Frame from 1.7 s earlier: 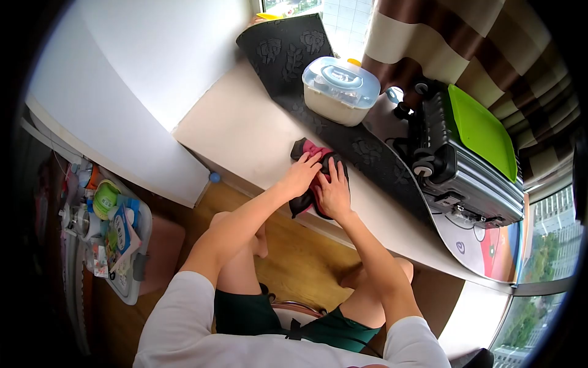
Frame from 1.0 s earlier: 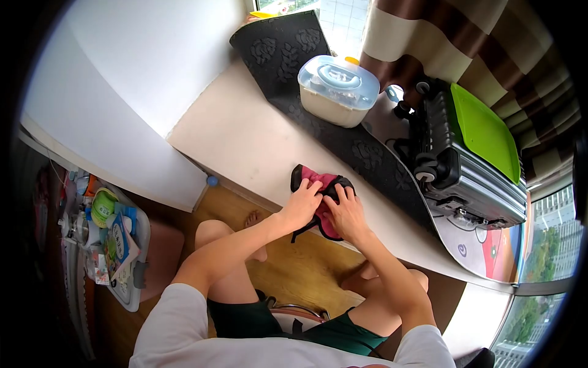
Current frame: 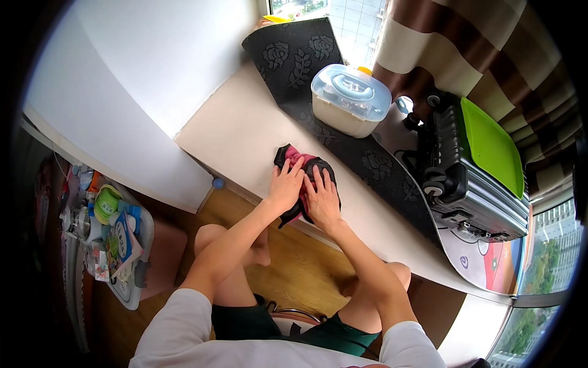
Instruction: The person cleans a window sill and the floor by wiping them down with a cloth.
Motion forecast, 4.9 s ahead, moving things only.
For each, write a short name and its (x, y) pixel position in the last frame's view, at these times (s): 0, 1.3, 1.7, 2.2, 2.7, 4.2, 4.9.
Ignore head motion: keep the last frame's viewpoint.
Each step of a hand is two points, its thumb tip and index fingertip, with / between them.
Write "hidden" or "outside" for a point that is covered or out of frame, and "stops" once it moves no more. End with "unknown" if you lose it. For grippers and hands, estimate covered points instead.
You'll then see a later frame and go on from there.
pink and black cleaning cloth: (306, 181) (360, 217) (323, 197) (295, 181) (321, 192) (321, 199) (342, 216)
left hand: (296, 184)/(299, 173) (348, 223)/(359, 212) (312, 207)/(316, 197) (287, 183)/(287, 177) (321, 205)/(320, 194) (317, 224)/(330, 199) (347, 236)/(358, 217)
right hand: (308, 195)/(307, 175) (362, 235)/(364, 214) (324, 217)/(323, 194) (298, 197)/(292, 176) (334, 199)/(335, 192) (321, 226)/(331, 217) (350, 239)/(355, 234)

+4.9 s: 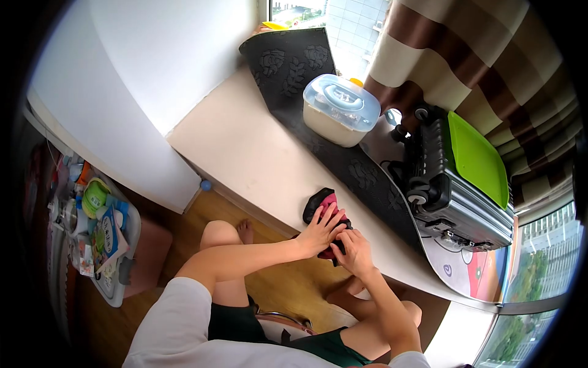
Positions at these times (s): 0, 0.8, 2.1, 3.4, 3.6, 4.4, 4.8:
pink and black cleaning cloth: (327, 222) (372, 246) (265, 200) (273, 152) (282, 156) (315, 221) (238, 169)
left hand: (331, 242)/(343, 223) (377, 266)/(389, 248) (255, 213)/(273, 193) (281, 156)/(281, 134) (293, 161)/(296, 142) (312, 232)/(331, 220) (240, 173)/(242, 155)
right hand: (334, 244)/(340, 239) (379, 247)/(382, 255) (292, 236)/(286, 217) (308, 241)/(296, 221) (315, 237)/(312, 215) (334, 247)/(338, 222) (348, 256)/(352, 236)

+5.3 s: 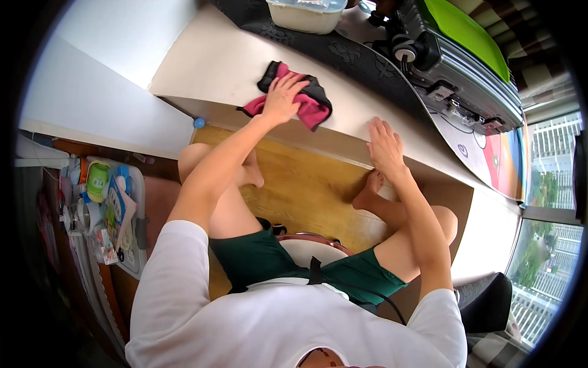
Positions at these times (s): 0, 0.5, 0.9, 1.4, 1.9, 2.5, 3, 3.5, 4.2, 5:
pink and black cleaning cloth: (294, 96) (308, 177) (298, 134) (314, 153) (338, 156) (287, 147) (303, 153) (309, 167) (328, 153) (387, 192)
left hand: (299, 102)/(306, 83) (297, 167)/(303, 153) (289, 127)/(290, 125) (310, 144)/(309, 145) (336, 151)/(340, 149) (285, 140)/(281, 138) (300, 145)/(294, 145) (305, 159)/(306, 151) (327, 152)/(330, 142) (387, 170)/(396, 170)
right hand: (371, 144)/(374, 124) (356, 178)/(358, 158) (329, 185)/(330, 167) (337, 186)/(336, 165) (333, 184)/(333, 165) (340, 188)/(336, 166) (343, 184)/(339, 162) (341, 189)/(338, 167) (351, 190)/(349, 170) (405, 192)/(406, 191)

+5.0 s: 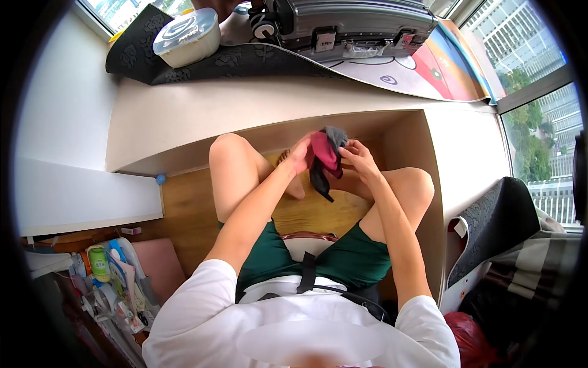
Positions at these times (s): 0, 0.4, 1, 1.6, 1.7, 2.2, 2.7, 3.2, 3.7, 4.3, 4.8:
pink and black cleaning cloth: (325, 156) (338, 166) (290, 122) (292, 106) (307, 105) (390, 104) (427, 135) (407, 168) (406, 164) (390, 140) (373, 144)
left hand: (315, 137)/(325, 132) (326, 155)/(336, 149) (271, 120)/(271, 111) (310, 105)/(303, 82) (325, 106)/(320, 82) (404, 116)/(415, 100) (428, 147)/(443, 143) (410, 161)/(412, 148) (408, 154)/(404, 152) (391, 137)/(391, 132) (383, 154)/(386, 151)
right hand: (341, 148)/(344, 146) (344, 157)/(342, 158) (305, 127)/(306, 106) (310, 128)/(313, 109) (326, 131)/(327, 111) (383, 125)/(388, 104) (407, 118)/(414, 101) (414, 129)/(422, 112) (428, 142)/(435, 123) (427, 148)/(431, 127) (418, 143)/(418, 127)

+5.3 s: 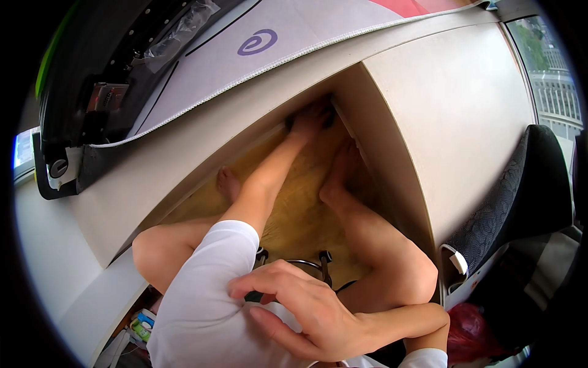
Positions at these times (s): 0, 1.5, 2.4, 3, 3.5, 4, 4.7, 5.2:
pink and black cleaning cloth: (311, 116) (231, 171) (302, 244) (243, 201) (270, 259) (254, 317) (296, 294) (305, 229)
left hand: (321, 121)/(329, 109) (234, 185)/(241, 163) (300, 254)/(313, 249) (257, 209)/(250, 192) (278, 255)/(281, 249) (255, 329)/(265, 325) (254, 286)/(270, 281) (275, 246)/(278, 241)
right hand: (256, 309)/(234, 283) (235, 320)/(227, 306) (229, 308)/(220, 296) (234, 298)/(227, 287) (277, 267)/(276, 255) (282, 313)/(269, 309) (332, 301)/(341, 301) (326, 260)/(323, 256)

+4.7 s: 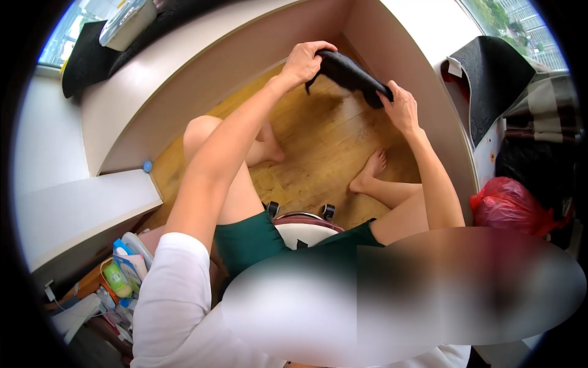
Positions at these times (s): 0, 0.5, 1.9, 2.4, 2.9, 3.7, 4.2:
pink and black cleaning cloth: (349, 75) (331, 113) (326, 156) (328, 147) (329, 98) (363, 87) (387, 126)
left hand: (316, 59)/(330, 51) (303, 134)/(305, 130) (301, 169)/(308, 161) (308, 167)/(316, 148) (324, 121)/(325, 104) (364, 98)/(371, 97) (378, 132)/(388, 133)
right hand: (379, 94)/(387, 93) (352, 147)/(349, 143) (319, 179)/(315, 164) (335, 153)/(344, 145) (331, 97)/(339, 85) (375, 92)/(376, 81) (393, 149)/(404, 140)

